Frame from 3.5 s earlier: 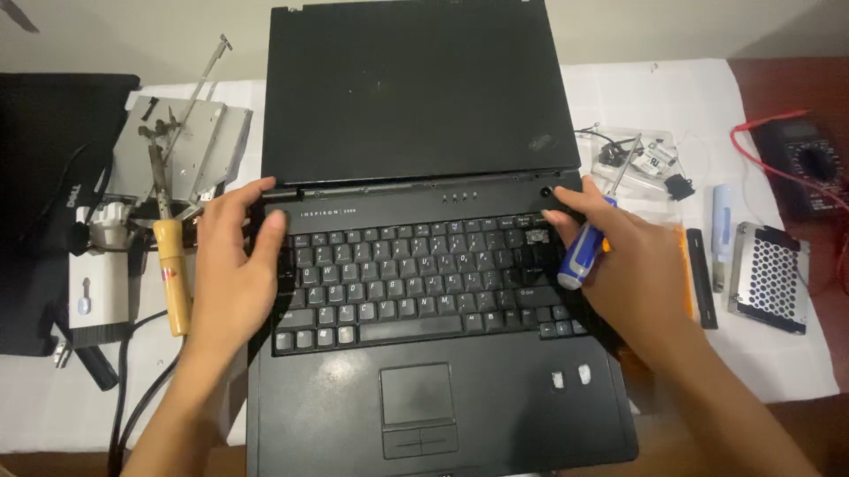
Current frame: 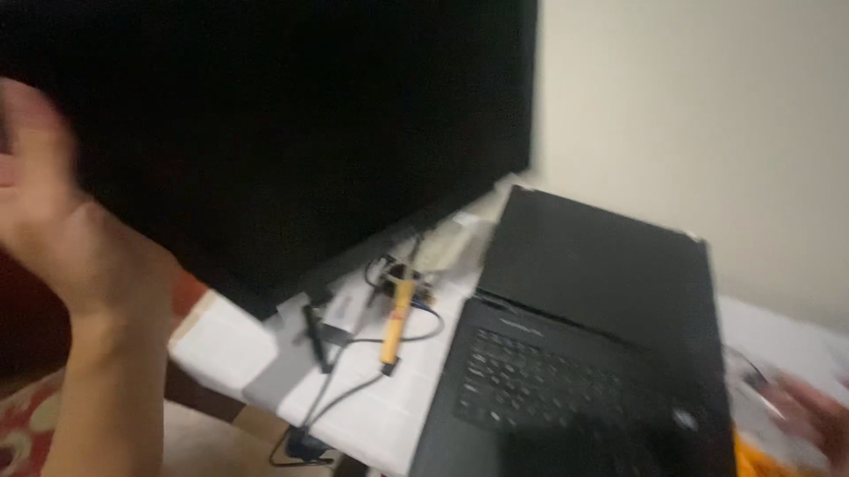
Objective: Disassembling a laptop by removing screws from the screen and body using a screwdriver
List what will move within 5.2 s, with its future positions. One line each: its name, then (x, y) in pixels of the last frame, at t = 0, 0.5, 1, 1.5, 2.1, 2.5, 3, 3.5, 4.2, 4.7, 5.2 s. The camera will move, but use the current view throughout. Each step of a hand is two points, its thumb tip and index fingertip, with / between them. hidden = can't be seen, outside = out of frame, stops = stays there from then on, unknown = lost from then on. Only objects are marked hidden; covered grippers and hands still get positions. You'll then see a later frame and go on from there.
Dell laptop screen panel: (292, 126) (599, 334) (660, 355) (611, 454) (623, 457) (603, 452) (617, 454) (714, 333) (676, 247) (668, 245) (676, 253)
blue-handled screwdriver: hidden (839, 419) outside outside outside outside outside outside outside outside outside
left hand: (15, 92)/(22, 68) (461, 229)/(463, 227) (510, 295)/(505, 264) (494, 351)/(487, 334) (485, 357)/(475, 306) (519, 361)/(502, 306) (474, 370)/(456, 351) (522, 251)/(510, 217) (556, 180)/(543, 165) (545, 188)/(533, 180) (542, 202)/(529, 188)
right hand: outside/(828, 372) (766, 377)/(767, 351) (829, 433)/(815, 387) outside outside (822, 469)/(814, 448) outside/(772, 461) outside outside (840, 329)/outside (843, 347)/outside

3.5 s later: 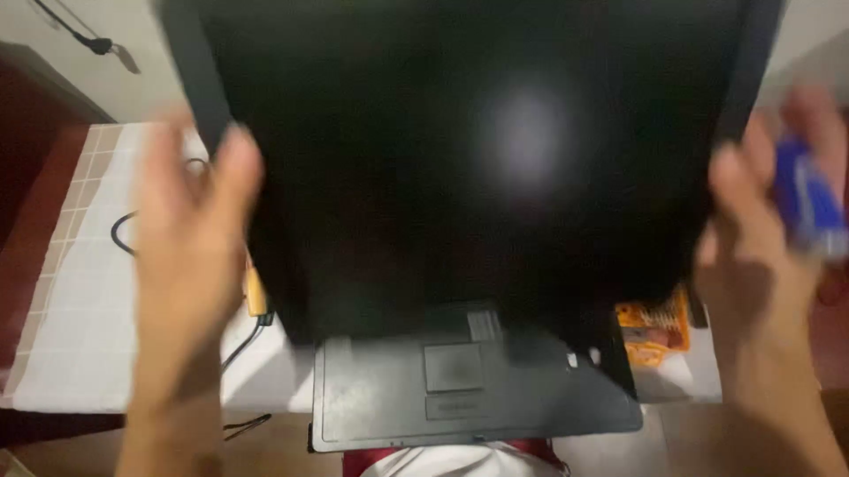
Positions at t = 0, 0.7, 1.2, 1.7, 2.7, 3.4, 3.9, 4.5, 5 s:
Dell laptop screen panel: (478, 152) (445, 66) (440, 68) (450, 76) (441, 93) (461, 100) (434, 99) (441, 92) (439, 90)
blue-handled screwdriver: (807, 199) (715, 106) (710, 118) (720, 134) (660, 248) (664, 220) (635, 246) (648, 243) (630, 287)
left hand: (244, 138)/(231, 99) (240, 23)/(241, 9) (253, 43)/(254, 39) (263, 64)/(258, 52) (263, 72)/(235, 32) (291, 84)/(258, 38) (273, 92)/(241, 47) (265, 105)/(232, 54) (256, 103)/(229, 61)
right hand: (720, 163)/(798, 94) (650, 74)/(713, 9) (643, 99)/(703, 33) (651, 117)/(702, 68) (613, 225)/(624, 221) (609, 208)/(621, 202) (595, 238)/(601, 220) (603, 235)/(617, 218) (602, 269)/(599, 239)

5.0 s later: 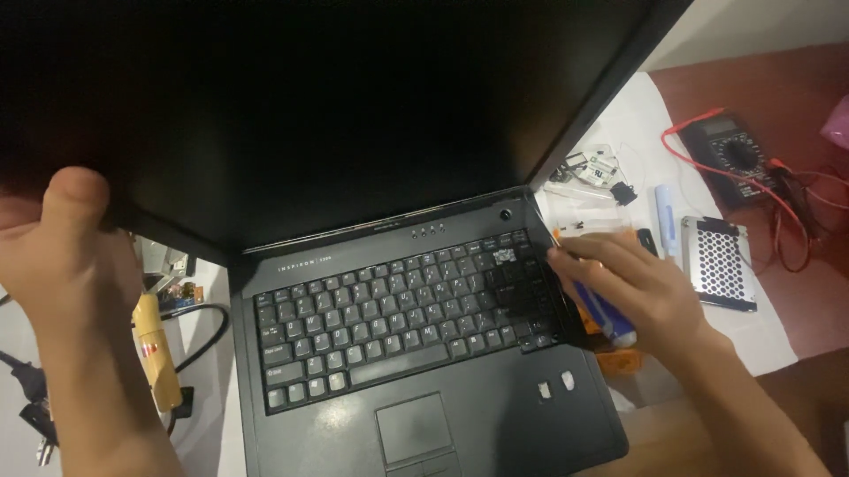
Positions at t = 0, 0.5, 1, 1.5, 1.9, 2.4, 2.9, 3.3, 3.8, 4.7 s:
Dell laptop screen panel: (345, 106) (344, 105) (343, 106) (347, 114) (384, 162) (431, 336) (438, 365) (424, 364) (424, 366) (420, 356)
Dell laptop base with keyboard: (411, 351) (411, 351) (411, 351) (411, 351) (411, 351) (411, 351) (411, 351) (411, 351) outside hidden
blue-handled screwdriver: (600, 307) (599, 298) (610, 299) (610, 289) (771, 283) (779, 304) (695, 353) (663, 358) (643, 369) (617, 361)
left hand: (89, 167)/(38, 115) (91, 178)/(26, 105) (94, 174)/(9, 103) (102, 177)/(8, 108) (130, 240)/(75, 224) (198, 362)/(230, 323) (223, 474)/(264, 463) (221, 469)/(272, 468) (225, 437)/(269, 406) (264, 393)/(233, 361)
right hand: (566, 288)/(558, 258) (591, 278)/(558, 274) (569, 298)/(562, 257) (557, 268)/(571, 247) (727, 222)/(675, 211) (669, 301)/(660, 295) (628, 327)/(616, 298) (609, 333)/(611, 305) (591, 342)/(603, 301) (573, 345)/(584, 298)

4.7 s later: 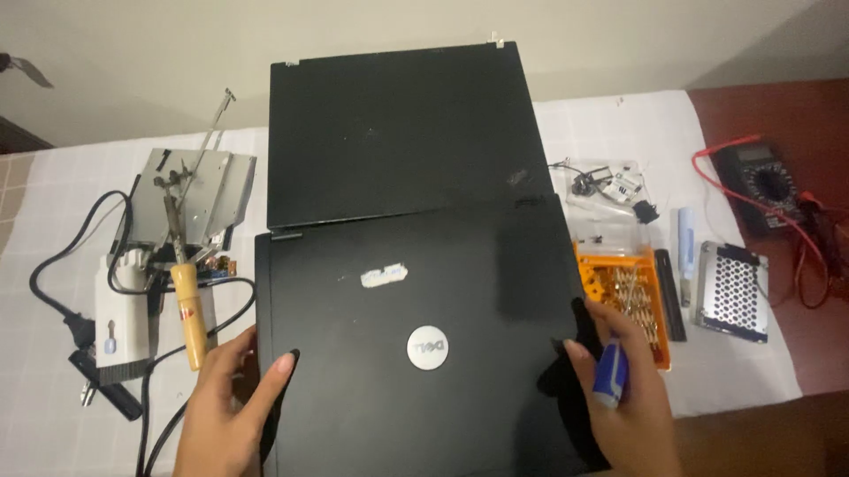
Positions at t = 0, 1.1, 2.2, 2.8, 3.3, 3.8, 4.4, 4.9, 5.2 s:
Dell laptop screen panel: (427, 344) (305, 379) (425, 366) (423, 357) (425, 357) (422, 343) (426, 344) (429, 353) (433, 360)
blue-handled screwdriver: (612, 371) (564, 273) (651, 366) (629, 376) (637, 376) (630, 372) (631, 366) (632, 374) (629, 383)
left hand: (284, 361)/(258, 330) (128, 468)/(116, 429) (297, 367)/(307, 368) (306, 351)/(308, 328) (299, 363)/(279, 339) (286, 337)/(258, 296) (284, 349)/(253, 314) (291, 350)/(276, 309) (302, 360)/(290, 313)
right hand: (572, 351)/(588, 308) (516, 282)/(524, 235) (628, 346)/(625, 309) (595, 354)/(601, 309) (592, 348)/(599, 312) (585, 343)/(595, 308) (587, 333)/(593, 307) (579, 343)/(582, 321) (579, 349)/(582, 329)

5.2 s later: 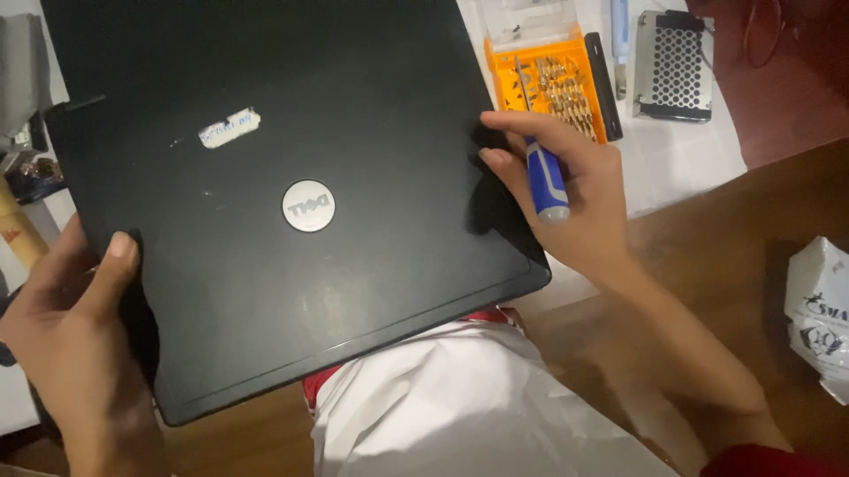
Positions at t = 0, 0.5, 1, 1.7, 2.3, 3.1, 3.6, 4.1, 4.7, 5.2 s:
Dell laptop screen panel: (309, 207) (313, 204) (336, 196) (347, 188) (357, 216) (364, 228) (334, 279) outside outside outside
Dell laptop base with keyboard: (365, 354) (368, 349) (389, 345) (409, 330) (412, 360) hidden hidden hidden outside outside
blue-handled screwdriver: (545, 179) (547, 176) (549, 169) (546, 176) (540, 173) (551, 183) (548, 190) (500, 91) (33, 311) outside
left hand: (137, 241)/(107, 190) (140, 241)/(109, 192) (138, 274)/(89, 239) (72, 367)/(93, 356) (208, 392)/(223, 361) outside/(84, 301) (94, 452)/(134, 358) outside outside outside
right hand: (485, 155)/(485, 127) (493, 149)/(491, 117) (500, 140)/(498, 117) (499, 153)/(502, 109) (483, 166)/(501, 107) (509, 176)/(520, 118) (565, 133)/(556, 73) (492, 57)/(467, 69) (64, 286)/outside outside

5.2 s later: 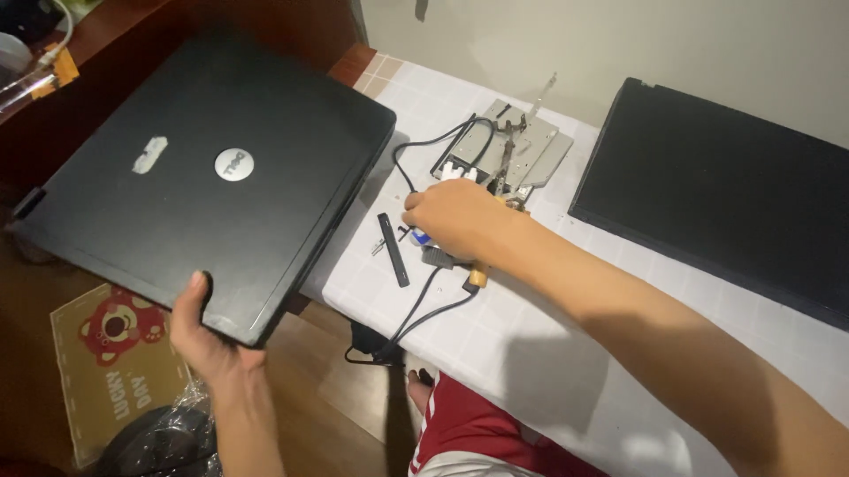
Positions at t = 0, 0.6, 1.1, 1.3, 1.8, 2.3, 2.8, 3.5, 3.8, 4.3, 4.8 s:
Dell laptop screen panel: (228, 172) (287, 156) (308, 135) (314, 132) (313, 139) (314, 158) stops
Dell laptop base with keyboard: (325, 238) (361, 215) (378, 193) (379, 195) (382, 201) (389, 218) stops
blue-handled screwdriver: (422, 236) (411, 258) (418, 196) (424, 183) (441, 183) (611, 242) outside outside outside outside outside
plain black ThinkPad laptop: (730, 192) (730, 192) (730, 192) (730, 192) (730, 192) (730, 192) (730, 192) (744, 197) (769, 198) (736, 357) (709, 402)
wooden-handled soldering iron: (483, 265) (509, 227) (497, 267) (523, 267) stops
white hair clipper: (444, 245) (463, 195) (452, 245) (468, 233) stops
black power cord with plug: (410, 199) (429, 203) (423, 219) (429, 214) (436, 218) (442, 224) stops
black plastic strip: (393, 249) (422, 266) (410, 232) stops
left hand: (200, 278)/(205, 266) (250, 226)/(250, 223) (273, 188)/(278, 198) (284, 184)/(288, 198) (290, 209)/(279, 230) (272, 234)/(251, 307) (608, 273)/(574, 224) (659, 145)/(596, 154) (727, 157)/(647, 164) (616, 299)/(585, 287) (601, 344)/(539, 377)
right hand: (445, 227)/(418, 226) (436, 245)/(413, 242) (438, 207)/(418, 186) (445, 182)/(417, 167) (458, 193)/(443, 177) (565, 220)/(541, 198) outside outside outside outside outside

